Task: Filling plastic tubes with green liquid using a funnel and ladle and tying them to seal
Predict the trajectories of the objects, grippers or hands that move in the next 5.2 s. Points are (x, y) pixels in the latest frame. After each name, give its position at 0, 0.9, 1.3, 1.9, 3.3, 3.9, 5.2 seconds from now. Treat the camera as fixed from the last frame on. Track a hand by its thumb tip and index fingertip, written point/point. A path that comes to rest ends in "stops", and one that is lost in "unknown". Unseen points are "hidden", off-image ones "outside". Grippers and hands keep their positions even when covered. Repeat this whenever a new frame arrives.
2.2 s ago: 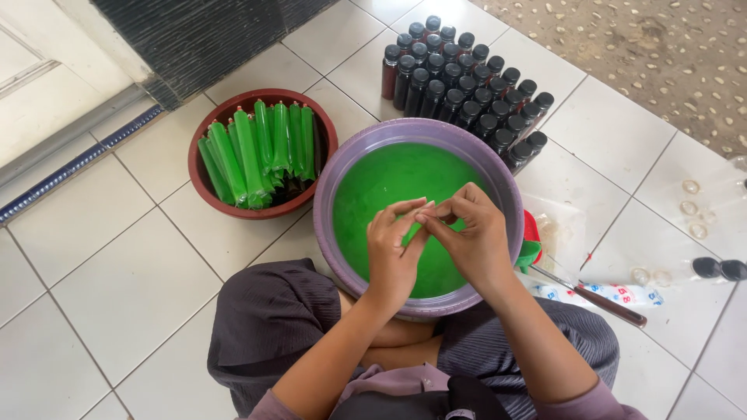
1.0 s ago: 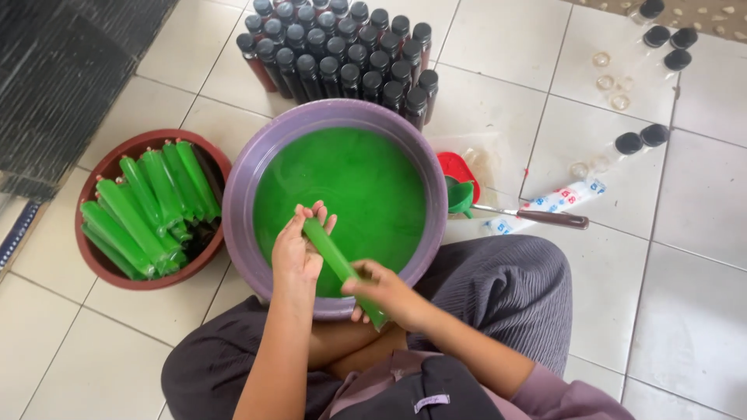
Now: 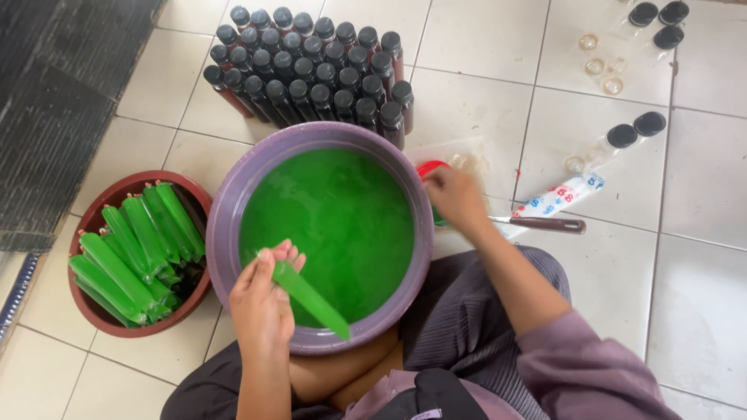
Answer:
plastic tube of green liquid: (309, 300) (319, 310) (338, 324) (317, 346) (288, 376) (273, 413) (335, 316)
small red rubber band: hidden (438, 163) (369, 248) (315, 290) (307, 324) (292, 361) hidden
left hand: (266, 255)/(282, 255) (303, 276)/(322, 284) (330, 278)/(346, 282) (308, 300)/(322, 303) (292, 335)/(303, 347) (257, 384)/(277, 403) (239, 245)/(260, 253)
right hand: (428, 188)/(424, 187) (437, 162)/(440, 156) (370, 257)/(361, 244) (329, 301)/(320, 291) (321, 308)/(319, 306) (312, 342)/(312, 351) (319, 183)/(318, 207)

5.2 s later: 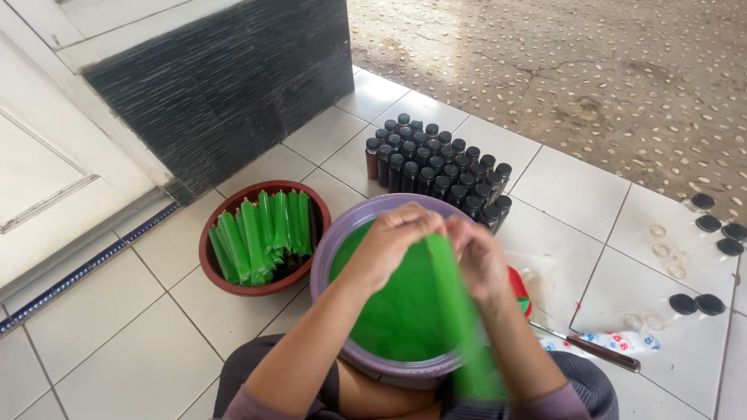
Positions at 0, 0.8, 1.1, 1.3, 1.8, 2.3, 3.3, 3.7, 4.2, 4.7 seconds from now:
plastic tube of green liquid: (455, 306) (475, 320) (530, 254) (524, 246) (509, 226) (484, 334) (420, 257) (490, 258) (417, 288) (396, 330)
small red rubber band: hidden hidden hidden (444, 243) (448, 252) (452, 262) hidden hidden hidden hidden
left hand: (441, 221)/(446, 232) (444, 244)/(448, 256) (451, 250)/(453, 262) (435, 243)/(438, 252) (449, 247)/(451, 260) (455, 251)/(457, 266) (425, 230)/(430, 243) (429, 244)/(434, 254) (399, 254)/(409, 260) (387, 297)/(394, 301)
right hand: (468, 220)/(461, 234) (463, 250)/(468, 263) (445, 271)/(451, 281) (472, 251)/(474, 263) (458, 265)/(459, 278) (462, 262)/(457, 273) (417, 270)/(416, 265) (413, 262)/(419, 235) (436, 255)/(438, 269) (392, 314)/(397, 318)

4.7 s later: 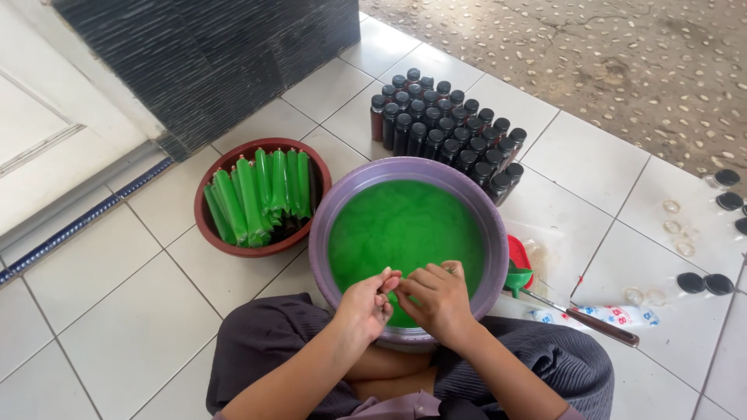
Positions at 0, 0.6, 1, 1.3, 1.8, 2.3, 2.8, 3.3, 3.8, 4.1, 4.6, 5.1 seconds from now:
plastic tube of green liquid: (398, 303) (413, 310) (419, 300) (420, 297) (419, 300) (408, 272) (414, 293) (409, 286) (420, 285) (427, 284) (417, 272) (416, 272)
small red rubber band: hidden (415, 293) (422, 283) (425, 287) (422, 291) (418, 287) (416, 281) (412, 278) (425, 272) (425, 267) (425, 259) (430, 250)
left hand: (390, 270)/(397, 273) (407, 277)/(412, 286) (418, 271)/(425, 280) (413, 275)/(422, 285) (413, 286)/(407, 294) (414, 287)/(405, 300) (411, 281)/(409, 289) (408, 268)/(406, 265) (420, 277)/(418, 277) (422, 274)/(417, 276) (421, 264)/(422, 266) (441, 273)/(430, 250)
right hand: (395, 289)/(400, 293) (417, 302)/(425, 304) (418, 313)/(431, 307) (440, 283)/(453, 304) (431, 293)/(419, 289) (422, 295)/(420, 290) (422, 283)/(421, 281) (416, 276)/(421, 279) (428, 280)/(432, 280) (433, 276)/(436, 277) (426, 264)/(430, 267) (427, 258)/(433, 256)

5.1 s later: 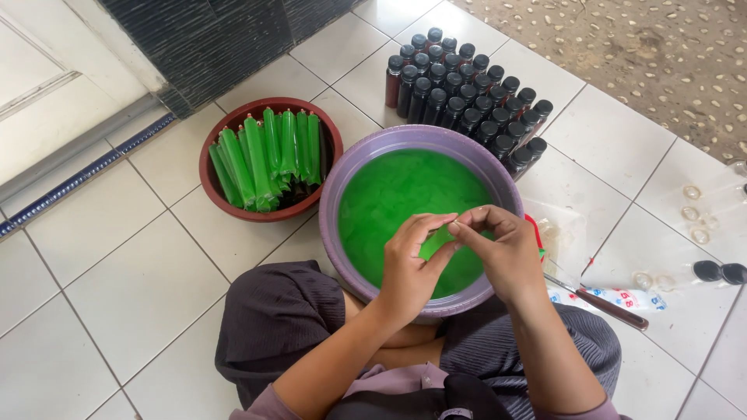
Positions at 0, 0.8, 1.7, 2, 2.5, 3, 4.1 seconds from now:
plastic tube of green liquid: (437, 243) (433, 265) (440, 271) (440, 248) (451, 257) (431, 235) (413, 208)
small red rubber band: (453, 220) (417, 196) (429, 201) (430, 205) (440, 201) (416, 178) (410, 158)
left hand: (463, 244)/(454, 220) (432, 207)/(423, 195) (423, 200)/(428, 199) (425, 202)/(427, 203) (450, 227)/(451, 215) (430, 203)/(426, 194) (412, 226)/(408, 214)
right hand: (448, 228)/(455, 227) (428, 250)/(435, 214) (439, 261)/(438, 246) (435, 263)/(443, 246) (441, 259)/(452, 245) (437, 276)/(433, 260) (410, 268)/(425, 230)

